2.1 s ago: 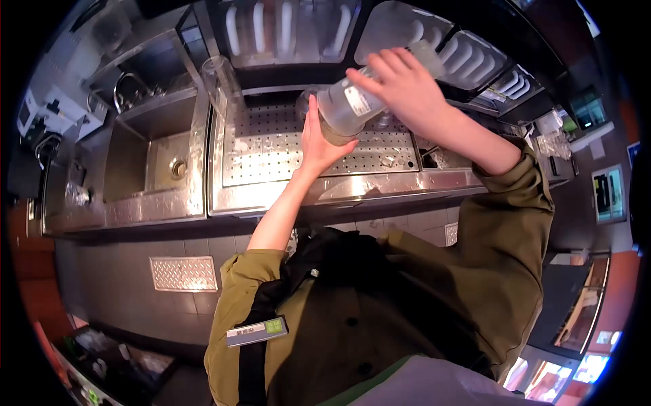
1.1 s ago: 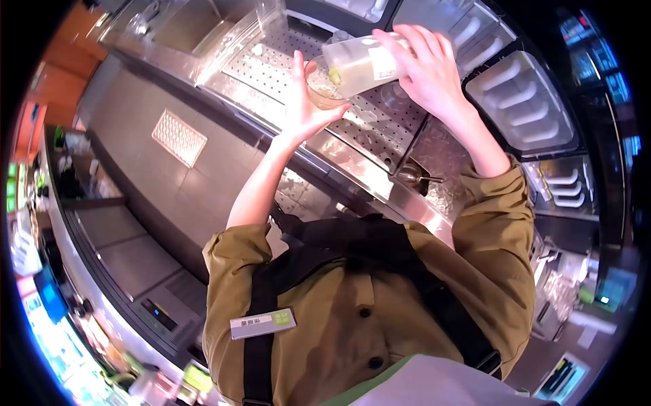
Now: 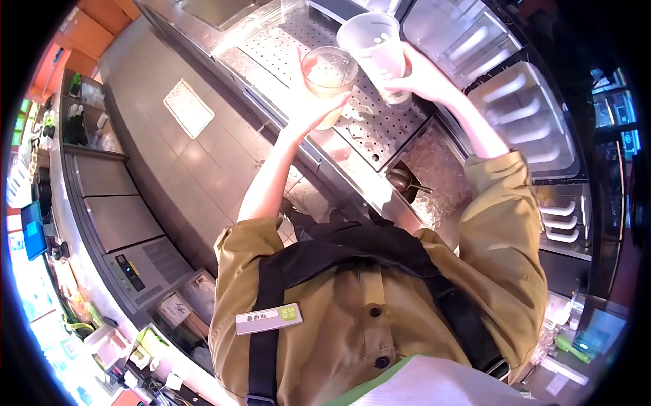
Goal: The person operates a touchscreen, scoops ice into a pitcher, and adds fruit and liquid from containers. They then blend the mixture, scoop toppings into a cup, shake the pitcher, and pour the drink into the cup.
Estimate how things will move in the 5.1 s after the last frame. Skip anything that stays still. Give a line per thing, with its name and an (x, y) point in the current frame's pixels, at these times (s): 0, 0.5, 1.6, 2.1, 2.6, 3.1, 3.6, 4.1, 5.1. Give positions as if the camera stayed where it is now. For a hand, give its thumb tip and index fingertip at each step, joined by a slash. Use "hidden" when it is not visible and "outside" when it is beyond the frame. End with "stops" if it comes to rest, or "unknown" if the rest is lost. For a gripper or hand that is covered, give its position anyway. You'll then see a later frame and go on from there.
translucent plastic cup: (378, 56) hidden hidden hidden hidden hidden hidden (361, 65) (361, 65)
clear graduated shaker pitcher: (328, 85) (356, 99) hidden (369, 122) (361, 124) (369, 122) (373, 119) (345, 100) (274, 10)
clear domed shaker lid: (396, 98) (396, 98) (396, 98) (396, 98) (396, 98) (396, 98) (396, 98) (396, 98) (327, 15)
metal ice scoop: (403, 181) (403, 181) hidden (455, 169) (418, 81) (457, 176) (448, 185) (406, 184) (406, 184)
left hand: (350, 97)/(294, 48) (364, 111)/(327, 59) unknown
right hand: (387, 85)/(382, 46) (401, 109)/(409, 94) unknown

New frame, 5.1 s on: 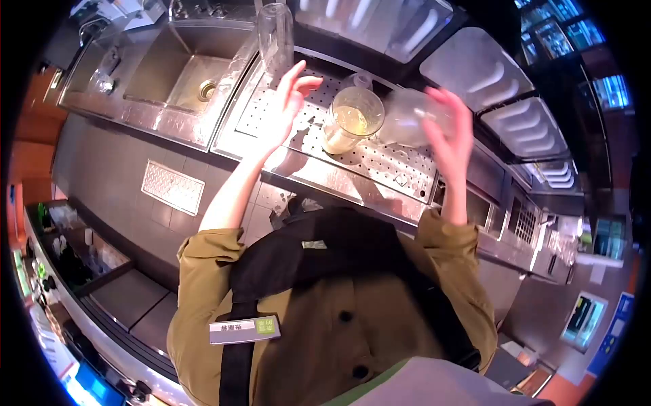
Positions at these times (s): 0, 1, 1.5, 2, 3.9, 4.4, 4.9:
clear graduated shaker pitcher: (351, 122) (351, 122) (303, 186) (402, 342) outside (313, 339) (350, 362)
clear domed shaker lid: (407, 118) (364, 90) (359, 260) (414, 341) outside (382, 396) outside
small clear shaker cap: hidden hidden (364, 266) (390, 300) hidden (391, 353) hidden
left hand: (306, 97)/(305, 65) (305, 124)/(316, 128) (236, 130)/(282, 95) (283, 344)/(275, 170) outside/(105, 345) (128, 332)/(165, 102) (141, 395)/(184, 136)
right hand: (425, 122)/(442, 95) (353, 86)/(355, 66) (364, 299)/(385, 256) (381, 358)/(412, 352) outside (406, 386)/(430, 331) (412, 403)/(456, 349)

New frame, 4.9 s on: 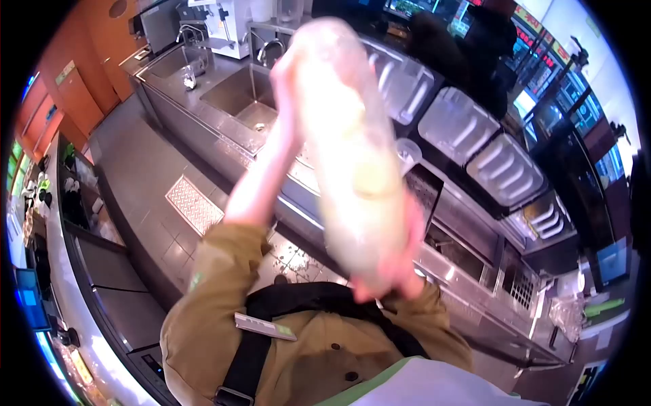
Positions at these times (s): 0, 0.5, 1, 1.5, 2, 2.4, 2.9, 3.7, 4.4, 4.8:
clear graduated shaker pitcher: (341, 117) (350, 132) (334, 165) (365, 171) (357, 129) (318, 123) (252, 108) (325, 134) (319, 135) (358, 137)
clear domed shaker lid: (368, 244) (384, 256) (389, 273) (413, 275) (398, 212) (333, 194) (263, 167) (329, 111) (334, 121) (368, 111)
small clear shaker cap: hidden hidden (409, 296) (414, 262) (416, 239) (336, 214) (262, 176) (331, 94) (384, 145) (365, 179)
left hand: (304, 37)/(333, 34) (310, 32)/(349, 29) (288, 67)/(318, 54) (295, 64)/(326, 59) (299, 57)/(311, 61) (278, 65)/(297, 63) (241, 87)/(259, 84) (323, 149)/(320, 105) (318, 145)/(322, 111) (353, 141)/(349, 115)
right hand: (393, 268)/(418, 174) (417, 218)/(406, 163) (411, 287)/(419, 201) (438, 302)/(451, 244) (405, 255)/(395, 193) (327, 225)/(366, 147) (270, 159)/(302, 105) (323, 83)/(332, 104) (376, 155)/(382, 142) (364, 186)/(381, 175)

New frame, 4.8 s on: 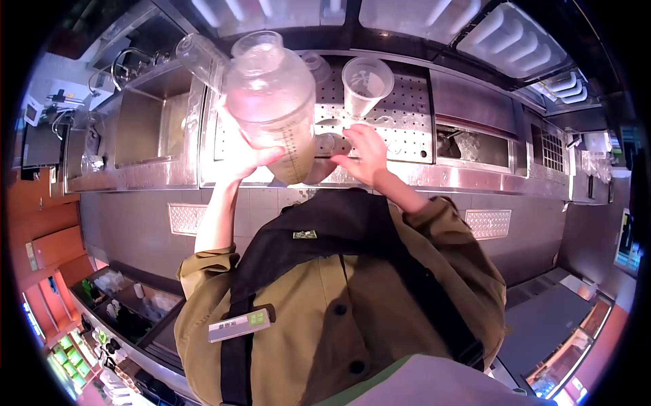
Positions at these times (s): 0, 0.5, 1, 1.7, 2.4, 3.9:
clear graduated shaker pitcher: (282, 137) (318, 98) (302, 93) (295, 83) (293, 81) (294, 77)
clear domed shaker lid: (267, 77) (394, 44) (386, 57) (387, 57) (388, 55) (398, 53)
left hand: (278, 153)/(246, 99) (332, 106)/(333, 33) (327, 101)/(344, 38) (324, 94)/(351, 33) (322, 92)/(352, 31) (322, 90)/(358, 33)
right hand: (335, 159)/(347, 133) (427, 29)/(403, 22) (411, 43)/(394, 44) (416, 44)/(397, 45) (416, 41)/(401, 43) (429, 42)/(407, 40)

